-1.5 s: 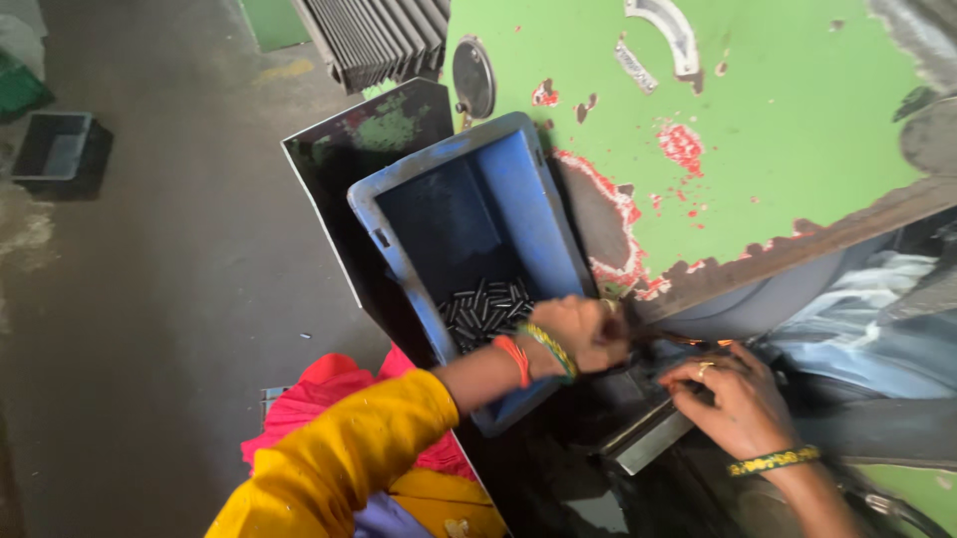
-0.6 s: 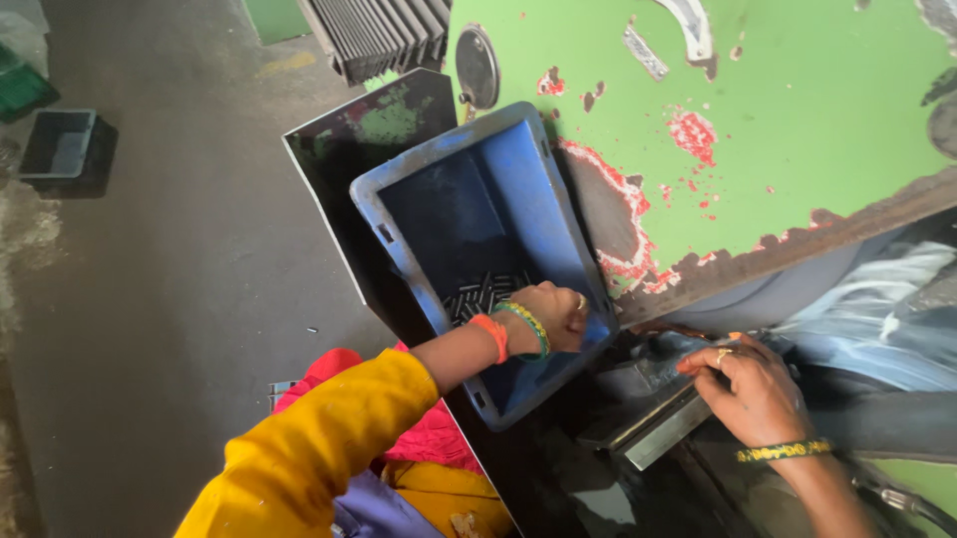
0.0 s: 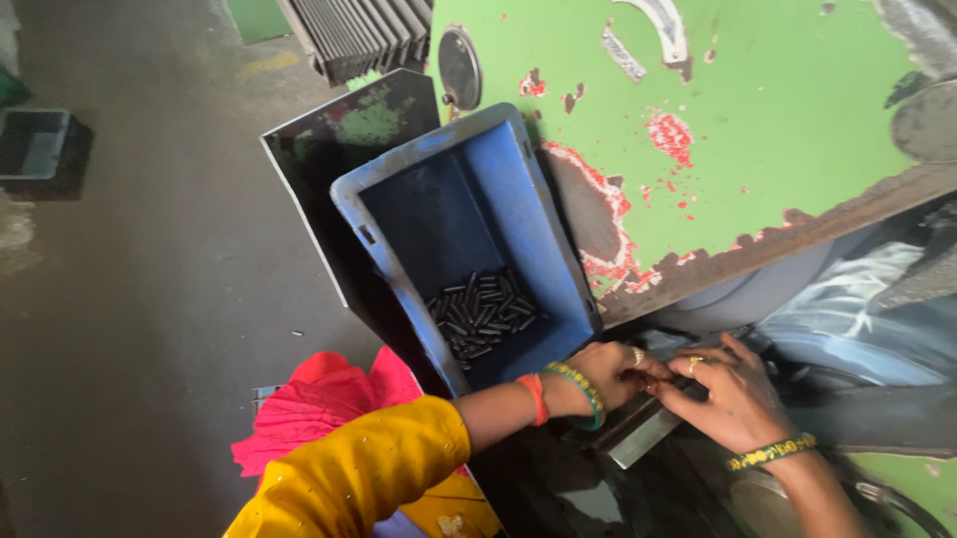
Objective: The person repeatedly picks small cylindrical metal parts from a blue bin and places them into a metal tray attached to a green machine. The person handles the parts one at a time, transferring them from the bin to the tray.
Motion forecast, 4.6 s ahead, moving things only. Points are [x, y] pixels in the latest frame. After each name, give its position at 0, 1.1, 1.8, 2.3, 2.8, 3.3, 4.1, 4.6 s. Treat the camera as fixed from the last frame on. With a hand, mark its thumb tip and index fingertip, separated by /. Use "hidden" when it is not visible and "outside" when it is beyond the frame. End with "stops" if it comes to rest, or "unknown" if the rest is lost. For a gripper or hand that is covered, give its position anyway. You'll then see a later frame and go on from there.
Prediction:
left hand: [649, 389]/[664, 379] [640, 396]/[638, 365] [510, 338]/[516, 336] [498, 339]/[499, 334] [622, 377]/[635, 365] [636, 387]/[655, 381] [477, 345]/[484, 345] [485, 325]/[494, 318]
right hand: [666, 388]/[664, 366] [681, 367]/[669, 362] [667, 387]/[658, 349] [674, 379]/[667, 357] [685, 366]/[679, 344] [662, 391]/[655, 343] [663, 377]/[658, 364] [656, 371]/[653, 359]

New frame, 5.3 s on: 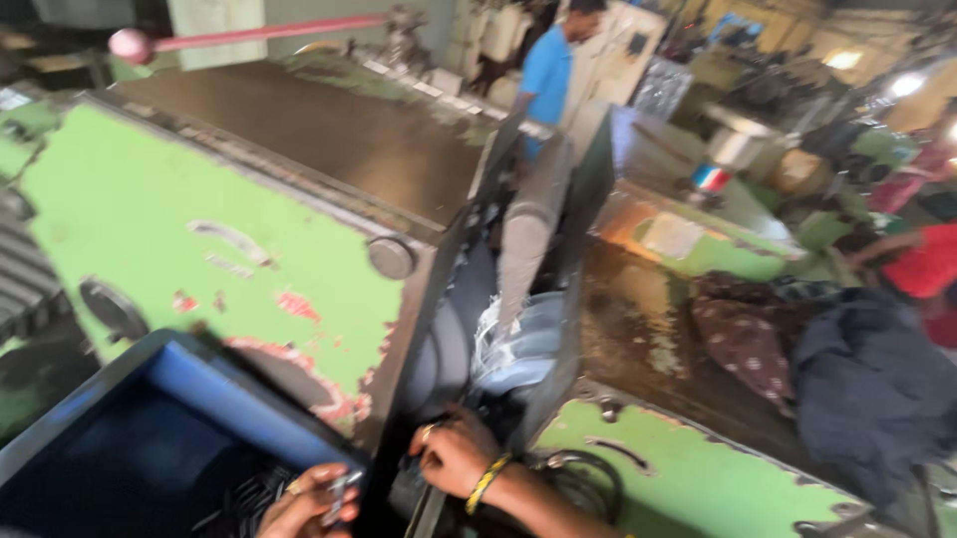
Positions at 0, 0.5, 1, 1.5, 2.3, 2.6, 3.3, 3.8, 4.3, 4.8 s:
small bunch of metal pins: [338, 495] [396, 497] [400, 505] [402, 496] [408, 477] hidden hidden hidden hidden hidden
left hand: [341, 490]/[352, 469] [395, 507]/[392, 498] [358, 528]/[359, 513] [427, 498]/[429, 484] [412, 491]/[405, 465] [319, 442]/[333, 451] outside/[294, 518] [416, 506]/[408, 496] [366, 486]/[360, 470] outside/[314, 523]
right hand: [427, 461]/[418, 456] [422, 453]/[416, 453] [413, 461]/[397, 443] [407, 502]/[387, 465] [423, 473]/[410, 452] [427, 499]/[401, 467] [437, 483]/[411, 457] [436, 454]/[416, 433] [443, 465]/[425, 422] [389, 430]/[378, 407]

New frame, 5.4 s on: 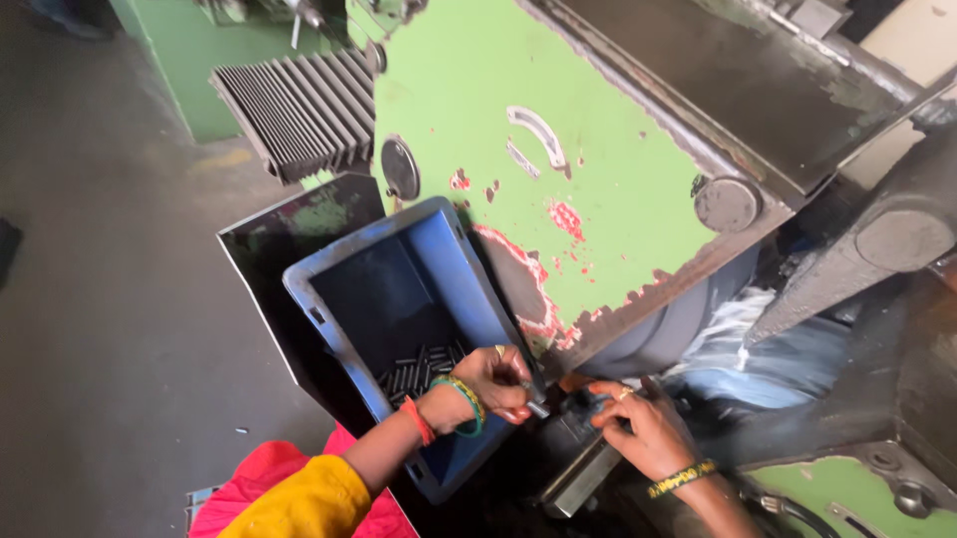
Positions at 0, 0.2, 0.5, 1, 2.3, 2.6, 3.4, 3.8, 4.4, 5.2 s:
small metal pin: [537, 408] [575, 433] [583, 429] [586, 410] hidden hidden hidden hidden hidden hidden
small metal pin: hidden hidden hidden hidden hidden hidden [571, 437] [598, 454] hidden hidden
left hand: [524, 400]/[518, 389] [566, 426]/[557, 409] [583, 439]/[571, 426] [588, 414]/[569, 403] [462, 414]/[469, 399] [461, 413]/[471, 396] [552, 449]/[557, 428] [585, 472]/[591, 458] [477, 389]/[478, 374] [469, 398]/[471, 376]
right hand: [607, 427]/[600, 412] [607, 418]/[594, 389] [608, 414]/[595, 384] [618, 408]/[601, 379] [588, 456]/[578, 438] [593, 453]/[583, 436] [601, 437]/[590, 424] [606, 432]/[593, 419] [600, 450]/[590, 438] [597, 445]/[589, 431]

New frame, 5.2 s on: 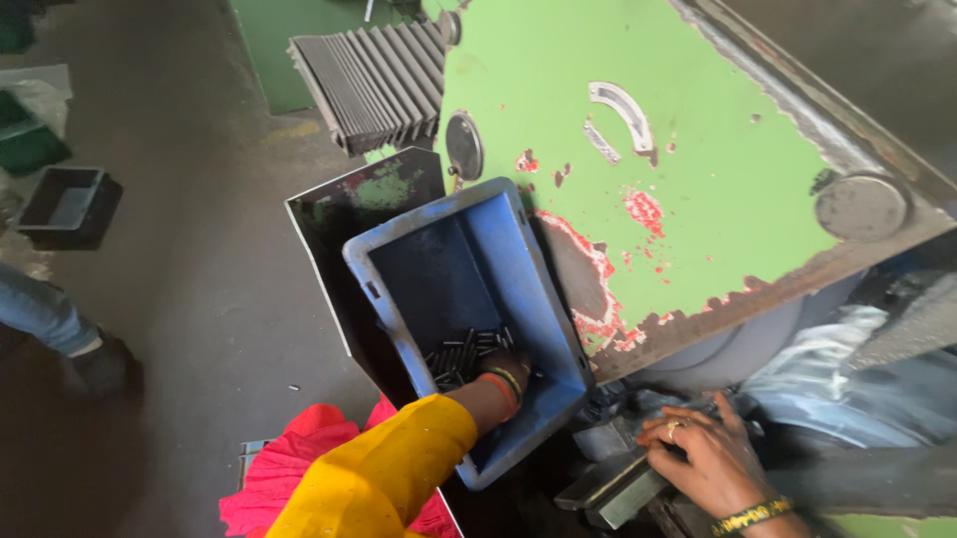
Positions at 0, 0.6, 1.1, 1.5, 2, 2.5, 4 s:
small bunch of metal pins: hidden [582, 432] [590, 431] [596, 431] [625, 461] hidden [593, 432]
left hand: [514, 385]/[517, 362] [590, 418]/[593, 424] [628, 468]/[642, 454] [606, 443]/[613, 413] [627, 469]/[625, 454] [605, 441]/[633, 438] [586, 426]/[596, 417]
right hand: [651, 455]/[642, 439] [663, 448]/[656, 439] [660, 441]/[651, 426] [663, 460]/[651, 443] [667, 445]/[658, 435] [648, 469]/[654, 446] [663, 451]/[658, 436]

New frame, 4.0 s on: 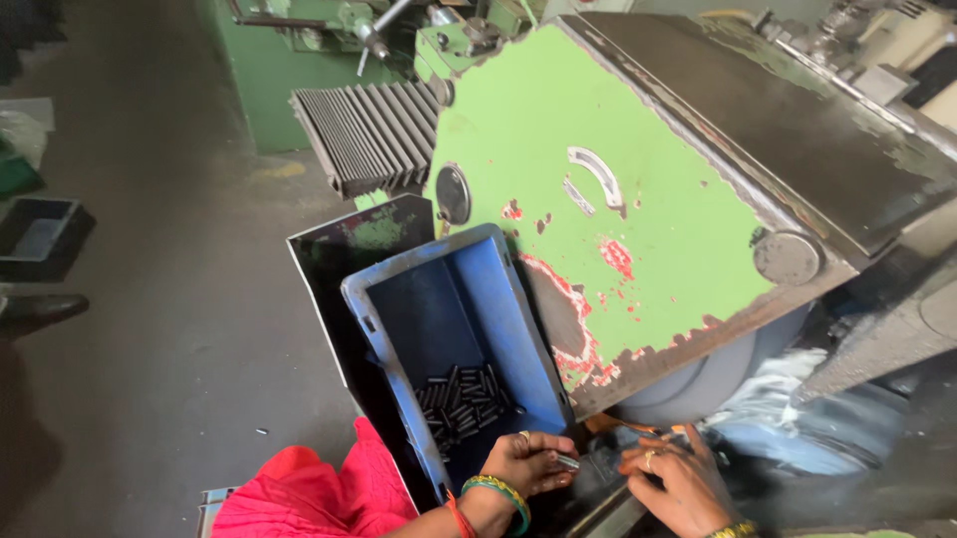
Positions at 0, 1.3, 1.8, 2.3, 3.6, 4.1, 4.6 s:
handful of metal pins: hidden hidden hidden hidden hidden [521, 393] [582, 444]
left hand: [558, 456]/[568, 448] [492, 426]/[489, 414] [463, 422]/[460, 407] [518, 400]/[514, 382] [514, 419]/[528, 410] [528, 370]/[534, 369] [583, 445]/[591, 434]
right hand: [630, 479]/[625, 466] [584, 478]/[579, 476] [614, 483]/[614, 482] unknown

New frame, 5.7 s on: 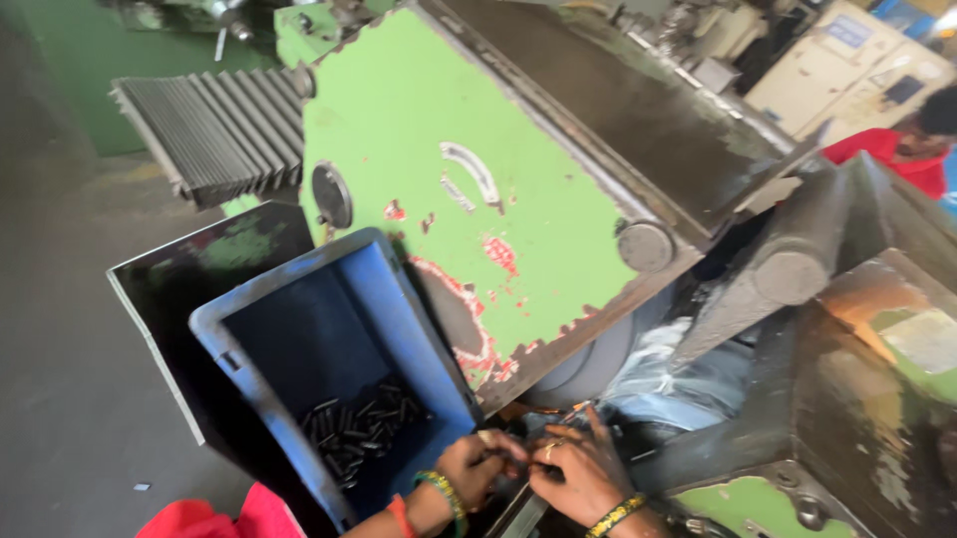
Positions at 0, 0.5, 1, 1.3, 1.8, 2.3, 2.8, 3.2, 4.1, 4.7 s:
handful of metal pins: [505, 456] [502, 482] [497, 461] [502, 463] [510, 466] [473, 458] [440, 443] [494, 469] stops
left hand: [501, 458]/[519, 451] [508, 496]/[509, 480] [504, 446]/[515, 454] [468, 430]/[468, 432] [502, 473]/[504, 462] [478, 421]/[490, 422] [454, 455]/[452, 421] [518, 480]/[514, 470] [509, 469]/[503, 456] [497, 459]/[508, 429]
right hand: [533, 475]/[530, 460] [544, 460]/[537, 452] [533, 477]/[525, 460] [538, 470]/[529, 456] [543, 458]/[535, 447] [531, 477]/[522, 460] [541, 464]/[531, 453] [539, 456]/[530, 445] [540, 461]/[532, 449] [529, 475]/[525, 456]

